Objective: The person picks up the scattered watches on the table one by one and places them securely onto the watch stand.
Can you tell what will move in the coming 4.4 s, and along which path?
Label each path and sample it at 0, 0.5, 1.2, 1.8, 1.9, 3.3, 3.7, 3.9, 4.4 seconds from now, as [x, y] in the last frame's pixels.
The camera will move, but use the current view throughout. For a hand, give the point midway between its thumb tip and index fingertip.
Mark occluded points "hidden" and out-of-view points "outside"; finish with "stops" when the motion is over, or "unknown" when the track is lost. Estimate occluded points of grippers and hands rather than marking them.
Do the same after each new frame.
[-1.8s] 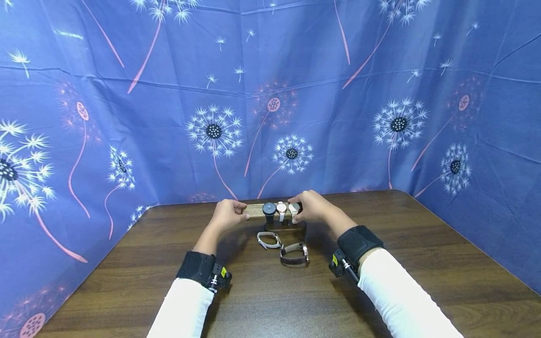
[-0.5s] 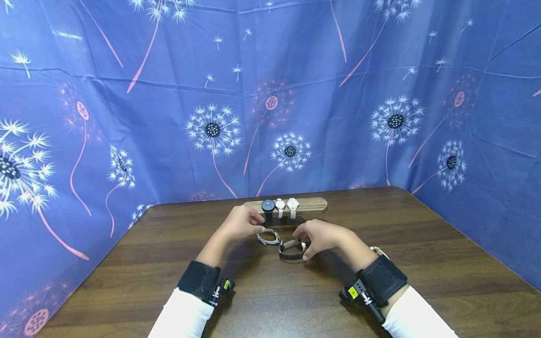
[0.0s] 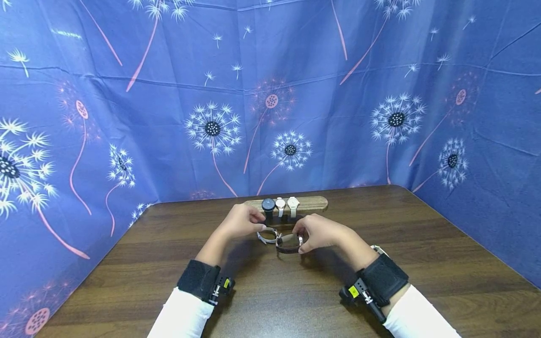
watch with dark brown strap: [290, 243] [296, 219] [292, 209] [315, 194] [318, 193] [324, 203] [322, 203] [321, 203] [310, 203]
left hand: [270, 225] [293, 221] [293, 211] [268, 203] [265, 203] [250, 206] stops
right hand: [303, 246] [300, 222] [294, 208] [318, 193] [322, 192] [329, 203] [325, 203] [324, 204] [313, 204]

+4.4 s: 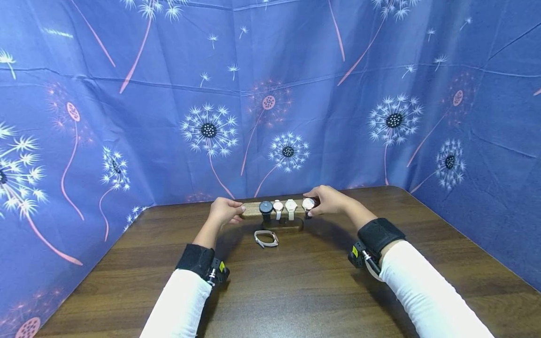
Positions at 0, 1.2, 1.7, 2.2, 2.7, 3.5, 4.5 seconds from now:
watch with slim white strap: [266, 239] [266, 239] [266, 239] [266, 239] [270, 240] [275, 232] [275, 215]
left hand: [249, 208] [245, 203] [258, 213] [269, 231] [268, 245] [276, 240] [282, 218]
right hand: [312, 207] [306, 204] [295, 210] [292, 229] [295, 229] [294, 228] [287, 218]

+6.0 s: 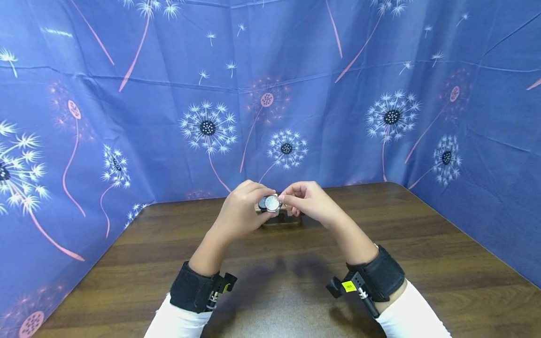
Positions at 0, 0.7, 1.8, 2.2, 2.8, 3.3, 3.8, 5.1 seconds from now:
watch with slim white strap: [272, 204] [235, 190] [232, 204] [238, 207] [240, 207] [241, 208] [248, 207] [250, 207]
left hand: [278, 204] [243, 190] [239, 206] [244, 209] [248, 211] [248, 211] [256, 210] [257, 211]
right hand: [285, 201] [318, 186] [320, 203] stops

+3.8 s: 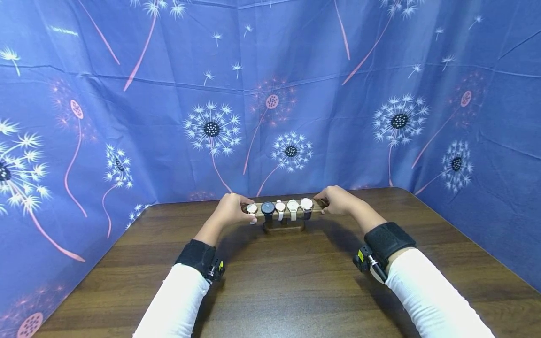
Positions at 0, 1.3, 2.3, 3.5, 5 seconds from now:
chunky cream watch: [379, 273] [379, 273] [379, 273] [323, 231] [296, 217]
left hand: [259, 214] [261, 214] [252, 214] [274, 224] [300, 222]
right hand: [324, 207] [325, 208] [364, 245] [333, 218] [301, 217]

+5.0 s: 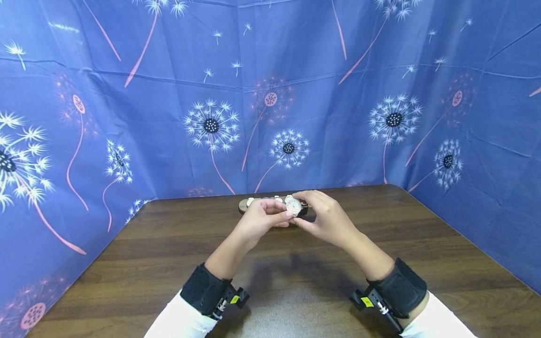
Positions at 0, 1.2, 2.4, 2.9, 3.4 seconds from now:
chunky cream watch: [293, 207] [316, 197] [324, 198] [319, 200] [317, 201]
left hand: [297, 215] [266, 193] [245, 205] stops
right hand: [298, 210] [319, 198] [328, 197] [323, 200] [320, 203]

